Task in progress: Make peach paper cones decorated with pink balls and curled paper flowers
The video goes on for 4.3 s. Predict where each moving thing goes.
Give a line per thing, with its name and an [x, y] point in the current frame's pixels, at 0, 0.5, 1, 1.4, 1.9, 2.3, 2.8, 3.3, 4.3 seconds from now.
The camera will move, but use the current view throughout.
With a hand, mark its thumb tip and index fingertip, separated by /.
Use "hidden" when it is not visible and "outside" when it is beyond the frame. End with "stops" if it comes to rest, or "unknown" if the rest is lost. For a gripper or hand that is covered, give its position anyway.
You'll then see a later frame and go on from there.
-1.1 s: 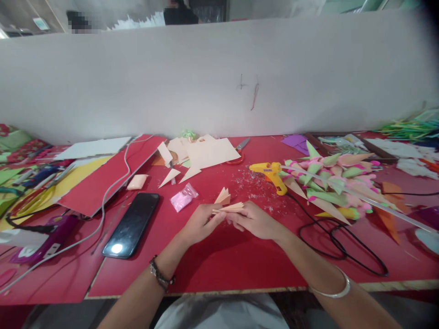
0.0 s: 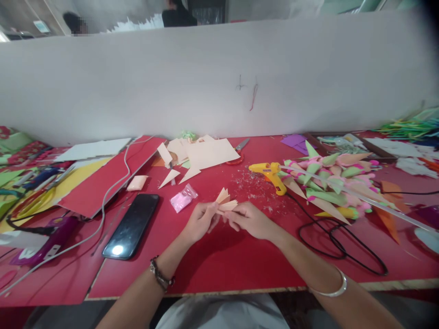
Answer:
thin wooden stick: [247, 215] [245, 212] [251, 216] [253, 216] [247, 223] [247, 229] [261, 225] [264, 226] [251, 203]
peach paper petal stack: [228, 207] [230, 203] [227, 208] [223, 209] [225, 214] [217, 227] [216, 231] [217, 238] [195, 202]
left hand: [217, 201]/[222, 223] [223, 203]/[221, 211] [217, 199]/[225, 207] [217, 198]/[224, 199] [215, 225]/[212, 216] [208, 224]/[196, 240] [214, 232]/[206, 246] [214, 230]/[205, 256] [197, 206]/[189, 201]
right hand: [224, 212]/[232, 229] [226, 209]/[223, 222] [228, 210]/[218, 203] [230, 208]/[220, 201] [224, 220]/[225, 235] [220, 229]/[212, 231] [221, 235]/[222, 237] [229, 236]/[221, 228] [229, 200]/[224, 196]

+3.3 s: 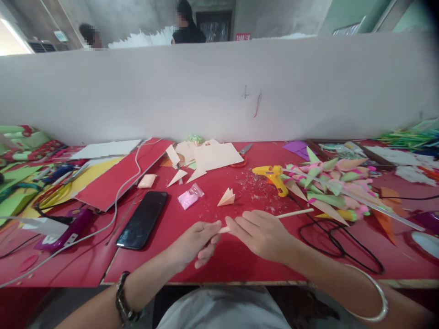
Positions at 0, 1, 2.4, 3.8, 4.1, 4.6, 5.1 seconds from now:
thin wooden stick: [268, 219] [255, 202] [241, 208] [247, 211] [244, 209] [252, 213] [248, 212]
peach paper petal stack: [225, 229] [202, 200] [206, 198] stops
peach paper petal stack: [227, 197] [224, 199] [226, 199] [227, 202] [230, 203] [225, 211] [228, 207]
left hand: [222, 222]/[214, 245] [204, 204]/[196, 199] [226, 203]/[226, 212] [220, 195]/[217, 213] [225, 206]/[224, 218] [219, 196]/[215, 217] [218, 209]/[214, 209]
right hand: [236, 228]/[228, 221] [234, 199]/[230, 196] [225, 202]/[221, 191] [226, 205]/[216, 203] [228, 207]/[226, 221] [229, 212]/[221, 207] [226, 210]/[214, 208]

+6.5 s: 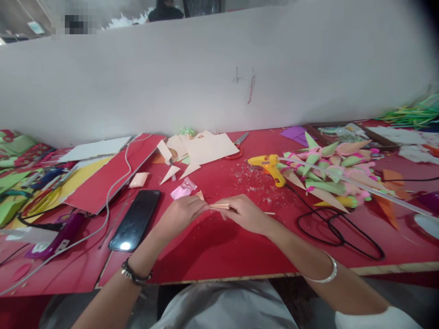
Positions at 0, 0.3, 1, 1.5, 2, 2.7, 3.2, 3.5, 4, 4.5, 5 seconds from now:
thin wooden stick: [241, 210] [242, 210] [238, 210] [249, 206] [251, 216] [240, 212] [238, 191] stops
peach paper petal stack: [219, 207] [218, 206] [217, 211] [210, 209] [209, 224] [202, 214] [203, 212] [204, 211] [211, 211] [214, 207] [209, 205]
left hand: [207, 208]/[206, 209] [208, 202]/[199, 217] [207, 209]/[204, 217] [204, 203]/[202, 224] [207, 214]/[197, 239] [193, 213]/[194, 214] [196, 205]/[199, 206] [198, 202]/[201, 203] [202, 206]/[202, 201] [211, 217]/[213, 216] [197, 210]/[201, 209]
right hand: [217, 210]/[212, 215] [218, 210]/[208, 207] [218, 210]/[207, 206] [221, 210]/[210, 204] [226, 228]/[212, 221] [215, 219]/[205, 203] [207, 216]/[203, 200] [212, 214]/[205, 206] [216, 205]/[212, 209] [218, 201]/[211, 202] [221, 200]/[218, 203]

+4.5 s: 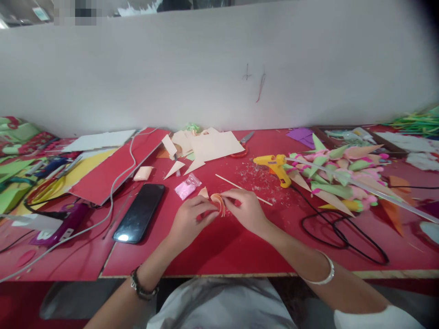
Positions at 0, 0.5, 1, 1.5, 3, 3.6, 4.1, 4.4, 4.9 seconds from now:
peach paper petal stack: [204, 193] [204, 193] [203, 194] [207, 196] [218, 200] [231, 189] [226, 195] [225, 207] [228, 210]
peach paper petal stack: [219, 204] [214, 201] [230, 193] [229, 191] [230, 185] [245, 184] [246, 193] stops
left hand: [216, 213]/[218, 212] [203, 205]/[206, 205] [205, 197]/[203, 188] [202, 195]/[205, 196] [215, 210]/[216, 212] [223, 202]/[222, 195] [218, 195]/[220, 196] [218, 204]/[221, 203] [223, 215]/[223, 214]
right hand: [224, 198]/[217, 199] [227, 197]/[223, 200] [239, 186]/[236, 190] [238, 187]/[234, 190] [228, 199]/[224, 199] [249, 180]/[249, 180] [249, 188]/[252, 192] [247, 192]/[247, 194] [283, 176]/[286, 173]

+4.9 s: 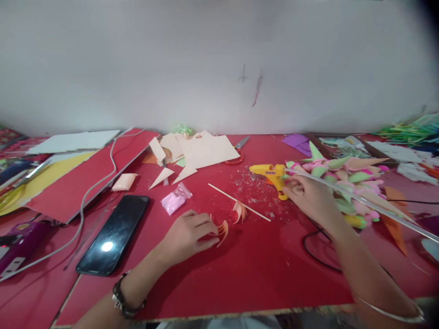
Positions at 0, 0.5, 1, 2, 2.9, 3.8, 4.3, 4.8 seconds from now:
peach paper petal stack: [222, 232] [218, 221] [215, 223] [215, 225] [215, 225] [215, 224] [213, 217] [212, 218]
yellow hot glue gun: [273, 175] [275, 171] [262, 198] [250, 212] [252, 206] [253, 202] [273, 175] [281, 171]
left hand: [217, 237]/[216, 234] [209, 226]/[210, 227] [201, 223]/[205, 224] [201, 224]/[204, 223] [200, 223]/[204, 225] [201, 223]/[205, 224] [202, 220]/[204, 221] [201, 222]/[203, 225]
right hand: [283, 189]/[285, 184] [272, 183]/[278, 180] [260, 214]/[271, 209] [259, 221]/[260, 221] [264, 214]/[263, 214] [262, 210]/[261, 206] [277, 185]/[277, 181] [285, 188]/[291, 190]

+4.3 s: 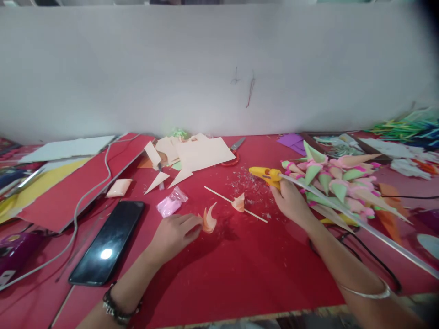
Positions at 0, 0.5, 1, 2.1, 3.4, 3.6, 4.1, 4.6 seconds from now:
peach paper petal stack: [239, 203] [239, 203] [239, 203] [239, 203] [234, 201] [233, 193] [205, 227] [213, 259]
yellow hot glue gun: [268, 176] [275, 172] [277, 173] [264, 165] [274, 166] stops
left hand: [198, 224]/[200, 225] [196, 226]/[199, 229] [196, 226]/[199, 229] [196, 226]/[198, 227] [201, 229]/[204, 230] [199, 231]/[202, 231] [208, 231]/[213, 217] [219, 235]/[218, 248]
right hand: [273, 185]/[273, 181] [280, 189]/[287, 190] [283, 185]/[287, 190] [268, 180]/[273, 176] [240, 201]/[235, 201] [239, 201]/[234, 205] [212, 239]/[217, 241] [232, 254]/[222, 248]

